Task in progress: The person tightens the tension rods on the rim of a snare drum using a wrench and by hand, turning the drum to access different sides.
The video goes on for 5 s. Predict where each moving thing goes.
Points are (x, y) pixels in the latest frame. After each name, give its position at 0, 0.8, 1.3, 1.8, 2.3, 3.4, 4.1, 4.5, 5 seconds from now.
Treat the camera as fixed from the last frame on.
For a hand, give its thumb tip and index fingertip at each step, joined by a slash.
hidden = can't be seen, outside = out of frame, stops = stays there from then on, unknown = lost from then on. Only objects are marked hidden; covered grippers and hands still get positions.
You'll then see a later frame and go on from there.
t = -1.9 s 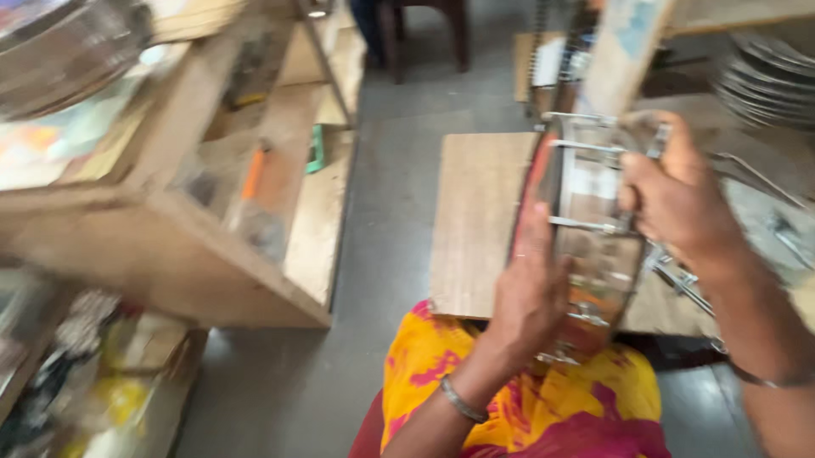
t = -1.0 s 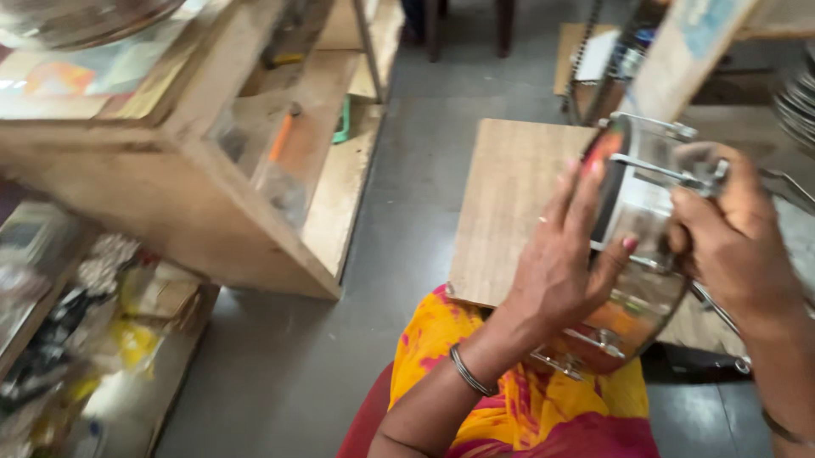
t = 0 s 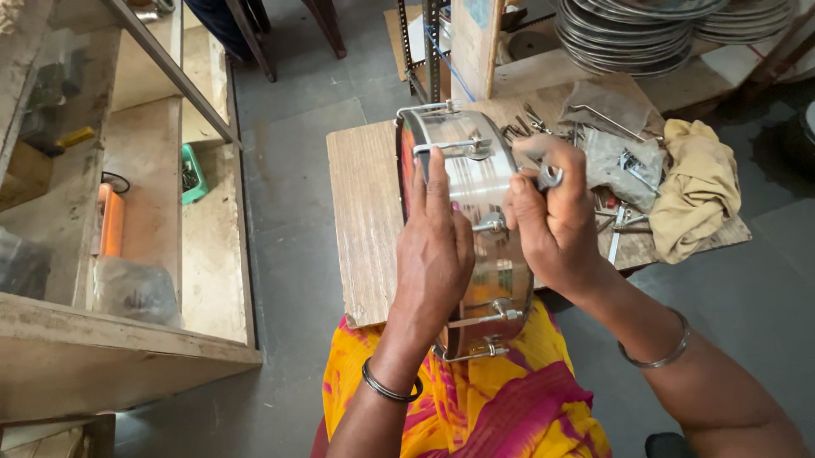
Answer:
steel snare drum: (466, 233) (460, 259) (466, 278) (453, 201) (445, 201) (440, 208) (434, 210) (433, 209) (445, 207)
double open-ended steel wrench: (535, 186) (598, 219) (556, 230) (524, 237) (500, 243) (553, 167) (529, 171) (534, 162) (533, 171)
left hand: (454, 216)/(427, 149) (438, 271)/(371, 219) (443, 317)/(419, 270) (429, 202)/(415, 173) (423, 208)/(391, 176) (414, 193)/(385, 174) (404, 191)/(370, 163) (404, 193)/(375, 166) (419, 209)/(392, 179)
right hand: (516, 183)/(525, 146) (602, 203)/(606, 188) (514, 309)/(521, 320) (497, 230)/(495, 241) (499, 222)/(495, 231) (560, 158)/(553, 141) (533, 155)/(530, 140) (542, 142)/(549, 109) (533, 159)/(550, 129)

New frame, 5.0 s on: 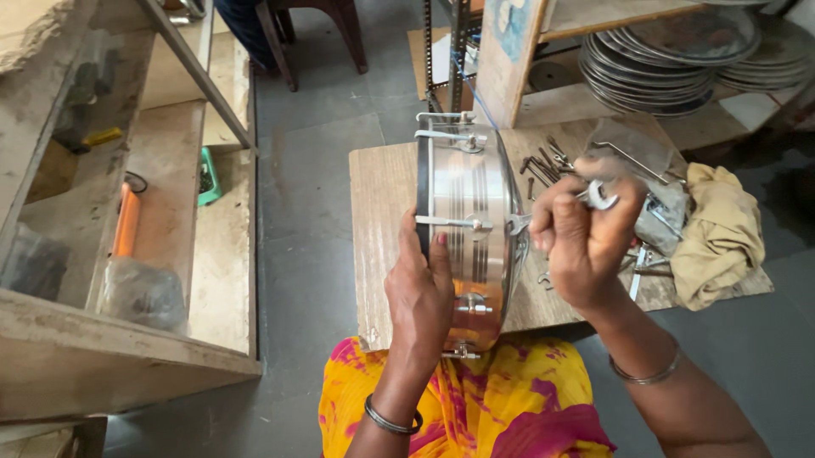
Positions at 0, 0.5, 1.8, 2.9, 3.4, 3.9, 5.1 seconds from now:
double open-ended steel wrench: (564, 207) (546, 232) (554, 227) (569, 200) (559, 189) (542, 166) hidden
left hand: (441, 236)/(416, 203) (443, 239)/(419, 216) (449, 239)/(426, 207) (454, 244)/(431, 209) (453, 245)/(432, 208) (453, 244)/(433, 208) (464, 238)/(433, 211)
right hand: (565, 196)/(584, 168) (539, 229)/(559, 211) (549, 217)/(560, 201) (571, 179)/(580, 146) (567, 160)/(579, 122) (526, 143)/(527, 123) unknown

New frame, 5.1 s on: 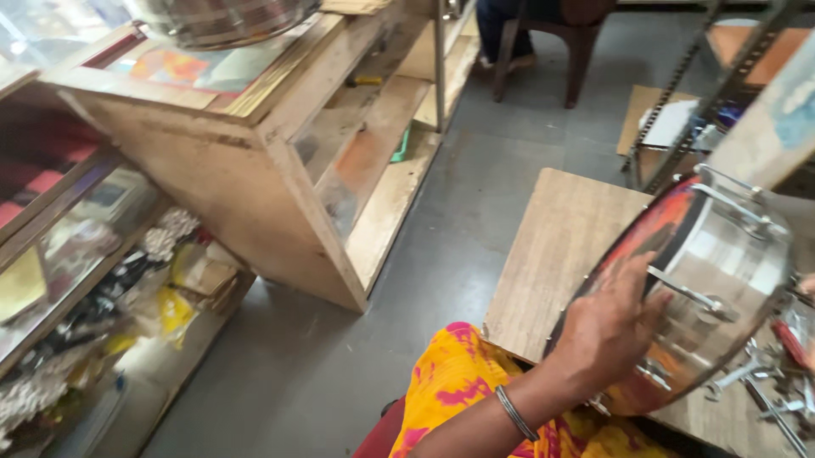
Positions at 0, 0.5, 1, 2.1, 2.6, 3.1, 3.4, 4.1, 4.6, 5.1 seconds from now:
steel snare drum: (681, 295) (683, 294) (666, 305) (695, 302) (689, 303) (698, 295) (697, 295) (704, 293) (702, 296) (713, 303)
double open-ended steel wrench: hidden hidden hidden hidden (749, 333) (753, 337) outside outside (810, 367) (798, 288)
left hand: (666, 295)/(644, 253) (676, 292)/(650, 255) (680, 296)/(651, 257) (669, 300)/(651, 250) (660, 297)/(646, 246) (664, 292)/(654, 243) (664, 291)/(657, 240) (675, 289)/(669, 239) (666, 303)/(656, 249) (676, 310)/(675, 256)

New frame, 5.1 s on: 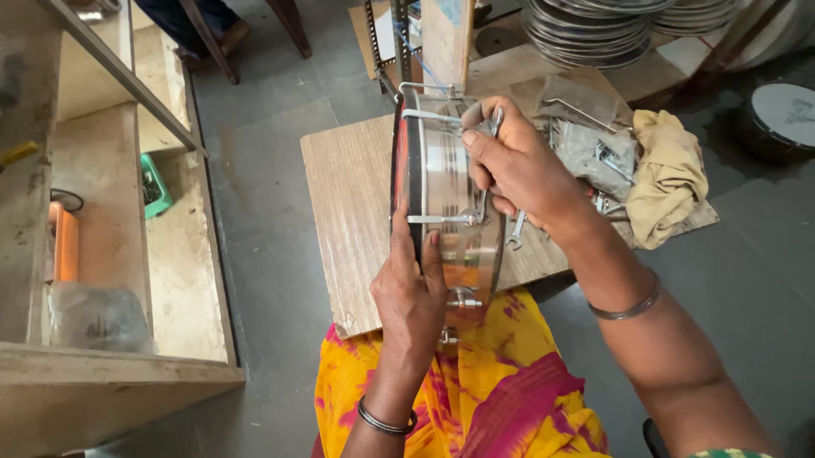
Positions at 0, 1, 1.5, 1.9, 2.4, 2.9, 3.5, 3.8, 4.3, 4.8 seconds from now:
steel snare drum: (448, 214) (451, 213) (449, 216) (447, 213) (452, 215) (445, 215) (442, 215) (435, 210) (435, 213) (428, 211)
double open-ended steel wrench: (489, 165) (531, 191) (521, 215) (517, 240) (534, 191) (498, 180) (506, 200) (482, 170) (492, 201) (496, 208)
left hand: (431, 235)/(400, 194) (426, 231)/(398, 193) (421, 239)/(393, 201) (423, 241)/(394, 204) (427, 249)/(398, 209) (427, 242)/(395, 203) (424, 239)/(395, 200) (414, 232)/(379, 196) (413, 232)/(380, 198) (406, 229)/(370, 195)
right hand: (476, 134)/(477, 121) (515, 171)/(522, 143) (509, 214)/(527, 195) (508, 241)/(531, 228) (522, 172)/(524, 152) (492, 151)/(501, 126) (491, 196)/(504, 173) (479, 163)/(482, 139) (475, 194)/(485, 181) (486, 200)/(499, 179)

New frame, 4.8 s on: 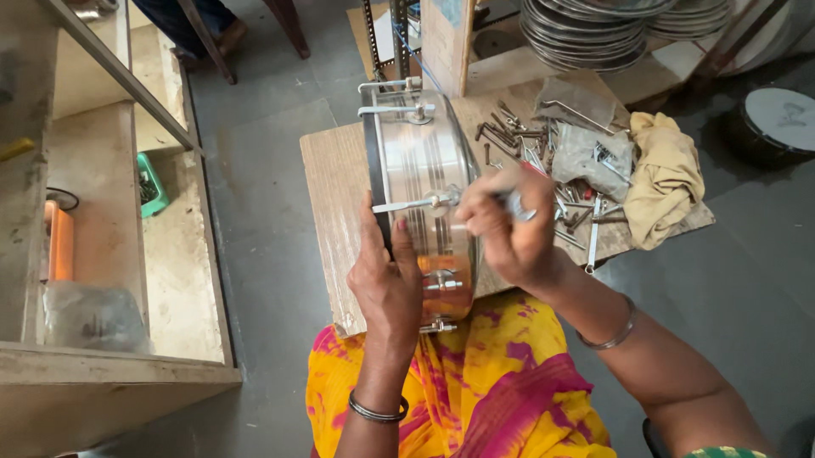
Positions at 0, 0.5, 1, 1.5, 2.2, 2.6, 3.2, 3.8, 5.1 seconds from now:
double open-ended steel wrench: (490, 202) (461, 165) (485, 196) (482, 157) (502, 209) (486, 154) (488, 186) (497, 165) (504, 230)
left hand: (400, 224)/(364, 189) (405, 218)/(374, 184) (411, 214)/(383, 179) (416, 224)/(387, 186) (416, 224)/(386, 186) (412, 219)/(382, 183) (406, 222)/(375, 185) (402, 226)/(372, 192) (427, 244)/(391, 204)
right hand: (480, 195)/(494, 173) (445, 159)/(451, 136) (469, 183)/(476, 165) (470, 136)/(472, 122) (486, 205)/(501, 190) (475, 142)/(478, 121) (470, 174)/(481, 160) (489, 138)/(493, 117) (495, 228)/(504, 214)

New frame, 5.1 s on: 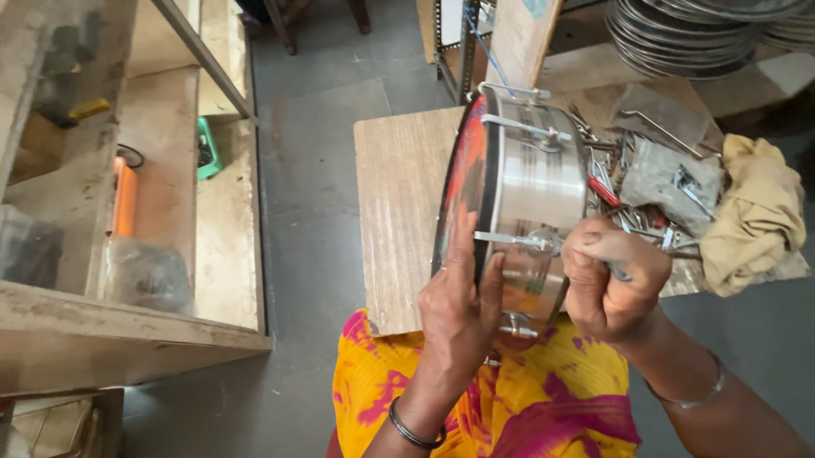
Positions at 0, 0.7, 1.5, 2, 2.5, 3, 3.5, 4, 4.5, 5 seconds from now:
steel snare drum: (512, 223) (512, 237) (491, 261) (494, 252) (508, 254) (521, 259) (519, 256) stops
double open-ended steel wrench: (591, 258) (573, 239) (651, 289) (576, 216) (607, 150) (601, 136) (575, 157) (605, 231) (595, 256) (638, 193)
left hand: (494, 257)/(463, 210) (480, 262)/(447, 218) (456, 226)/(423, 181) (456, 230)/(443, 189) (469, 243)/(466, 191) (481, 249)/(482, 193) (479, 248)/(480, 194) (474, 252)/(475, 198) (474, 252)/(473, 197) (470, 254)/(468, 199)
right hand: (579, 254)/(594, 241) (560, 221)/(574, 206) (655, 263)/(688, 262) (556, 209)/(572, 199) (593, 129)/(598, 117) (594, 85)/(597, 71) (565, 125)/(571, 92) (583, 196)/(607, 174) (592, 254)/(611, 258) (623, 168)/(648, 140)

